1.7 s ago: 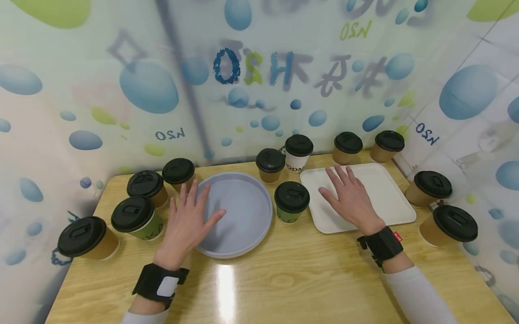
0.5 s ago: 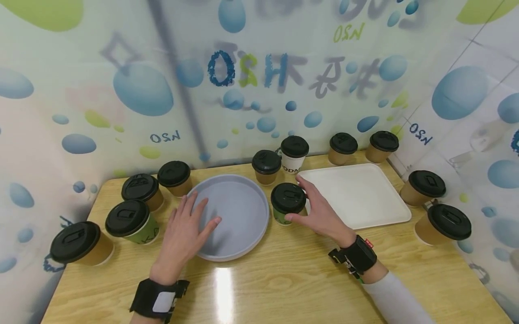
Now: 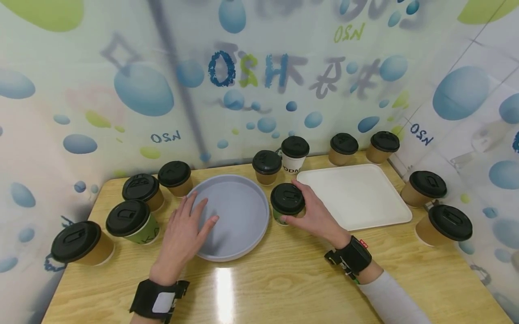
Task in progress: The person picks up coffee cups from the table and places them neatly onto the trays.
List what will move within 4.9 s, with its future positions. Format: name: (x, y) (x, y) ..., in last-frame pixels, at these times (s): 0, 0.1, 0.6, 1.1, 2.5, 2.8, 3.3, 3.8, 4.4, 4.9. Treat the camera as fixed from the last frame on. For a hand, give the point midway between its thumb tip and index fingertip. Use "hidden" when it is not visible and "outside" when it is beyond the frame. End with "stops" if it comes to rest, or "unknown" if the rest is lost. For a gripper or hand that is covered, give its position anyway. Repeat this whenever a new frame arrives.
green paper cup with black lid: (287, 203) (287, 204) (308, 182) (317, 170) (309, 175) stops
white rectangular tray: (354, 197) (354, 197) (354, 197) (354, 197) (354, 197) (354, 197) (354, 199) (341, 210) stops
right hand: (283, 198) (284, 198) (306, 177) (316, 165) (325, 162) (336, 165) (346, 159) (353, 147) (341, 138) (339, 140)

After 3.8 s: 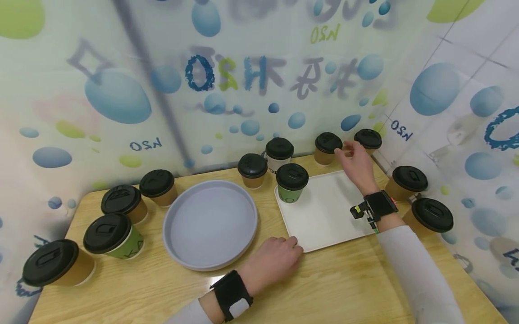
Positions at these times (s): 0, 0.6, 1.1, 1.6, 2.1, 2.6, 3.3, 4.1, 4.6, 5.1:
brown paper cup with black lid: (327, 148) (327, 148) (324, 148) (328, 145) (332, 153) (328, 167) (320, 178) stops
left hand: (292, 257) (286, 262) stops
right hand: (337, 146) (325, 137) (323, 140) (328, 137) (333, 146) (330, 160) (321, 173) (318, 174) (320, 174) (341, 167)

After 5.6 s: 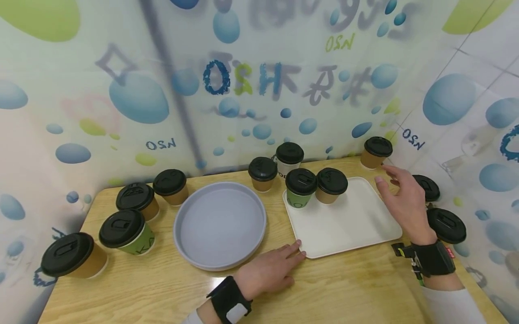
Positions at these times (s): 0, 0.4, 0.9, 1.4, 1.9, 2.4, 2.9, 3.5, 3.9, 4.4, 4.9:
brown paper cup with black lid: (444, 228) (444, 228) (444, 228) (444, 228) (436, 228) (434, 227) (437, 226) (426, 205) (398, 185) (374, 176) (362, 181)
right hand: (377, 172) (409, 170) (455, 183) (461, 207) (441, 212) (434, 213) (441, 211) (429, 193) (400, 174) (370, 167) (357, 173)

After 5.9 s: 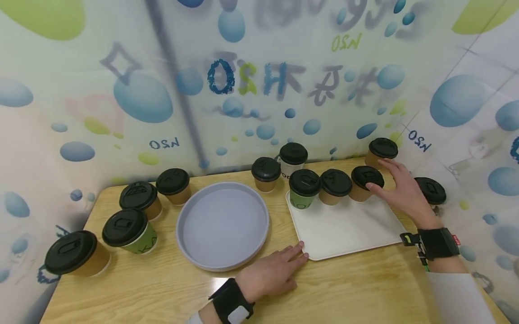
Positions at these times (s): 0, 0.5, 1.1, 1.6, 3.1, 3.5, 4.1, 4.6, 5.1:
brown paper cup with black lid: (428, 193) (428, 193) (428, 193) (420, 196) (423, 189) (418, 190) (389, 199) (360, 209) (327, 220)
right hand: (370, 173) (424, 179) (438, 186) (426, 186) (427, 183) (420, 185) (389, 192) (357, 204) (325, 214)

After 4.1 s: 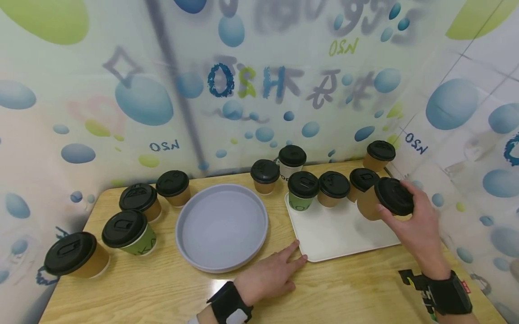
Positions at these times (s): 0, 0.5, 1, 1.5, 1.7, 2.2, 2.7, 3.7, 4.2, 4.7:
brown paper cup with black lid: (387, 200) (358, 210) (326, 221) (317, 224) stops
right hand: (387, 194) (356, 205) (323, 216) (311, 220) (312, 221) (355, 195) (384, 161) (390, 141) (384, 142) (382, 147)

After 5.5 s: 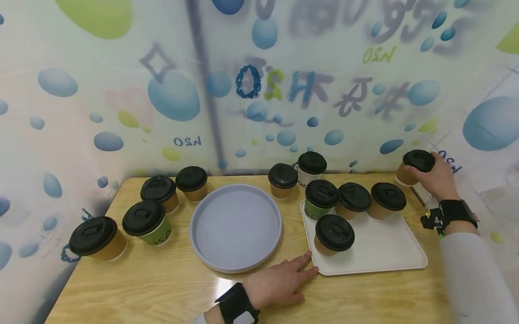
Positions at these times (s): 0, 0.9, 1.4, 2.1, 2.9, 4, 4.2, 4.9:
brown paper cup with black lid: (414, 167) (449, 169) (446, 194) (426, 214) (378, 234) (372, 235) stops
left hand: (307, 287) (309, 287) (308, 287) (308, 287) (308, 286) (307, 288) (306, 282) (280, 182)
right hand: (418, 158) (454, 162) (452, 186) (430, 209) (379, 229) (375, 231) (384, 227) (401, 223)

